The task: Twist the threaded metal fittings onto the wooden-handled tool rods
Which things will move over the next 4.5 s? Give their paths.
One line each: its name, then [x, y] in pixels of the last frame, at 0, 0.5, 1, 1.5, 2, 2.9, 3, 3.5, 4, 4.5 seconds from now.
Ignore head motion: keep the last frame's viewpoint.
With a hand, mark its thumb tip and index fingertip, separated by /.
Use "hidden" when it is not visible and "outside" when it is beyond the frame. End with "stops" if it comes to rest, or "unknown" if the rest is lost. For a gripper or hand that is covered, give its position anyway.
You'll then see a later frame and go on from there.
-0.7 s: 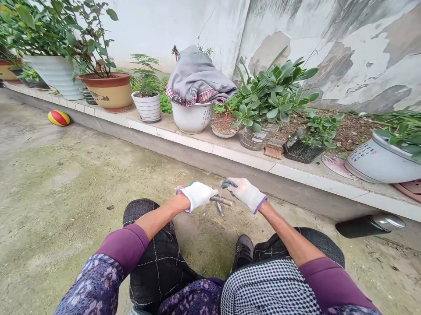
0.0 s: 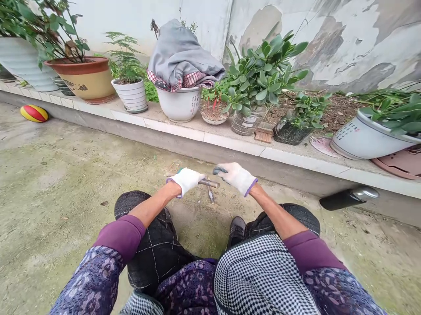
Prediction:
wire-wrapped wooden rod: [195, 180] [194, 166] [199, 174] [189, 172] [196, 170] [192, 170] [190, 170] [196, 177] [189, 172] [199, 174]
left hand: [196, 180]/[199, 181] [199, 167]/[199, 166] [203, 176]/[205, 175] [193, 172]/[195, 172] [200, 171]/[201, 169] [197, 170]/[198, 169] [194, 169]/[195, 168] [200, 177]/[201, 176] [194, 171]/[195, 171] [203, 174]/[203, 173]
right hand: [217, 173]/[214, 176] [207, 179]/[204, 183] [219, 167]/[216, 170] [211, 179]/[208, 182] [209, 178]/[206, 181] [206, 181]/[204, 184] [203, 184]/[201, 188] [217, 167]/[214, 170] [206, 178]/[203, 181] [213, 166]/[212, 168]

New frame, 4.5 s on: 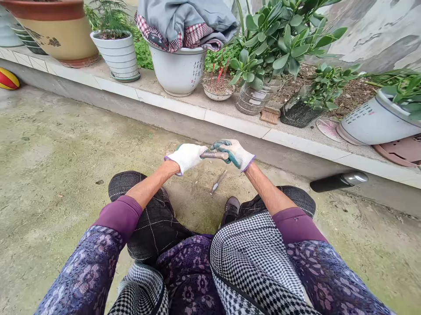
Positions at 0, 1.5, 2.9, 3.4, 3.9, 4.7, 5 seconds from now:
wire-wrapped wooden rod: [199, 155] [195, 158] [189, 154] [192, 149] [193, 154] [193, 155] [194, 152]
thin wooden rod with metal-wrapped end: [218, 182] [229, 195] [222, 200] stops
left hand: [203, 155]/[203, 155] [197, 159]/[199, 160] [193, 154]/[195, 154] [196, 149]/[196, 149] [196, 154]/[197, 154] stops
right hand: [216, 147]/[213, 149] [220, 144]/[216, 146] [207, 158]/[204, 161] [204, 165]/[202, 168] [222, 147]/[217, 149] [221, 147]/[217, 150] [212, 155]/[209, 158]

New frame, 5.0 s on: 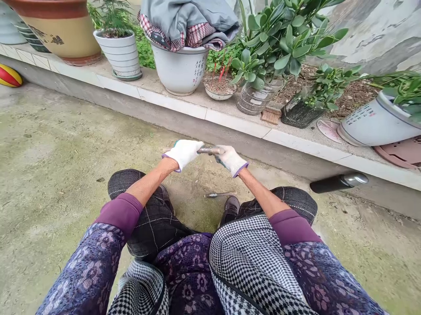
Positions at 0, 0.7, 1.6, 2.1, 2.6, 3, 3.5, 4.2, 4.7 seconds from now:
wire-wrapped wooden rod: [195, 151] [193, 149] [190, 148] [195, 150] [189, 152] [192, 147] [191, 152] [189, 150] [187, 148]
left hand: [199, 151]/[198, 151] [199, 151]/[200, 150] [194, 148]/[195, 148] [200, 152]/[202, 150] [194, 151]/[195, 152] [197, 148]/[198, 147] [196, 152]/[198, 152] [194, 150]/[196, 150] [190, 147]/[193, 146]
right hand: [213, 154]/[209, 157] [211, 158]/[208, 160] [203, 166]/[203, 170] [216, 151]/[213, 154] [216, 154]/[213, 157] [210, 157]/[208, 160] [222, 147]/[217, 149] [221, 148]/[216, 151] [204, 165]/[203, 169]

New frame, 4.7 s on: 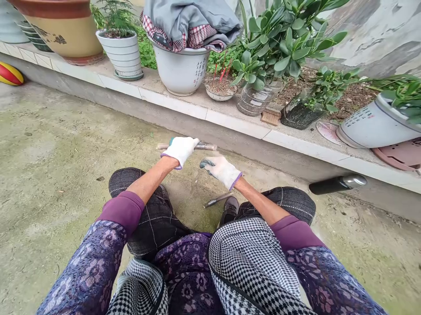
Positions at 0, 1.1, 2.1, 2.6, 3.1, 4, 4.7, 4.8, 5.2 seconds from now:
right hand: [205, 165]/[204, 168] [219, 149]/[215, 152] [215, 151]/[211, 153] [216, 151]/[213, 154] [201, 166]/[200, 169] [212, 155]/[209, 158] [207, 160]/[204, 163] [213, 153]/[209, 155] [213, 154]/[209, 155]

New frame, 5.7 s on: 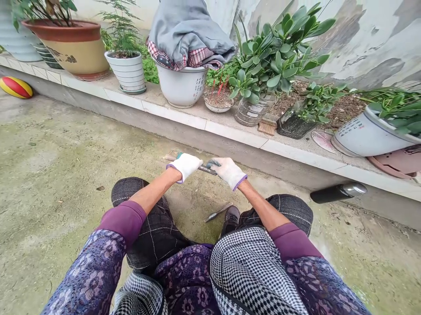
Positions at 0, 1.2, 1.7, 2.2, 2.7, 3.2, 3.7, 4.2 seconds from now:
wire-wrapped wooden rod: [191, 164] [201, 160] [210, 177] [208, 151] [206, 153] [201, 160] [192, 160] [199, 152]
left hand: [194, 165]/[196, 166] [206, 161]/[205, 161] [227, 179]/[225, 184] [217, 159]/[212, 160] [210, 156]/[208, 155] [206, 164]/[204, 164] [193, 160]/[193, 161] [206, 156]/[203, 157]
right hand: [211, 166]/[208, 169] [209, 162]/[212, 165] [224, 168]/[225, 171] [223, 166]/[223, 169] [224, 158]/[221, 161] [222, 158]/[219, 161] [211, 172]/[207, 175] [213, 167]/[210, 169]

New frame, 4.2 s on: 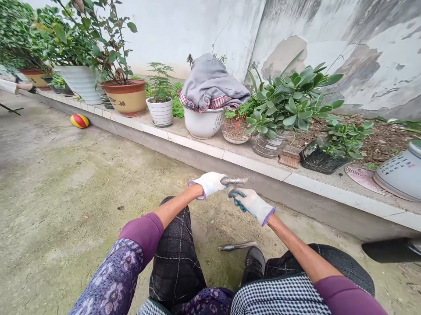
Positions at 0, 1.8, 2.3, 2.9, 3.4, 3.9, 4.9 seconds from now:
wire-wrapped wooden rod: [219, 181] [223, 191] [219, 190] [215, 185] [223, 181] [220, 183] [223, 186]
thin wooden rod with metal-wrapped end: [237, 246] [233, 235] [237, 236] [242, 239] [239, 233] [242, 223] [245, 237]
left hand: [226, 186]/[223, 186] [230, 197]/[227, 195] [221, 190]/[221, 191] [220, 186]/[220, 187] [230, 185]/[229, 186] [225, 186]/[226, 185] [229, 191]/[226, 190]
right hand: [234, 198]/[230, 199] [242, 189]/[241, 191] [238, 198]/[235, 201] [231, 203]/[229, 206] [240, 193]/[236, 193] [250, 183]/[246, 185] [241, 188]/[239, 190]

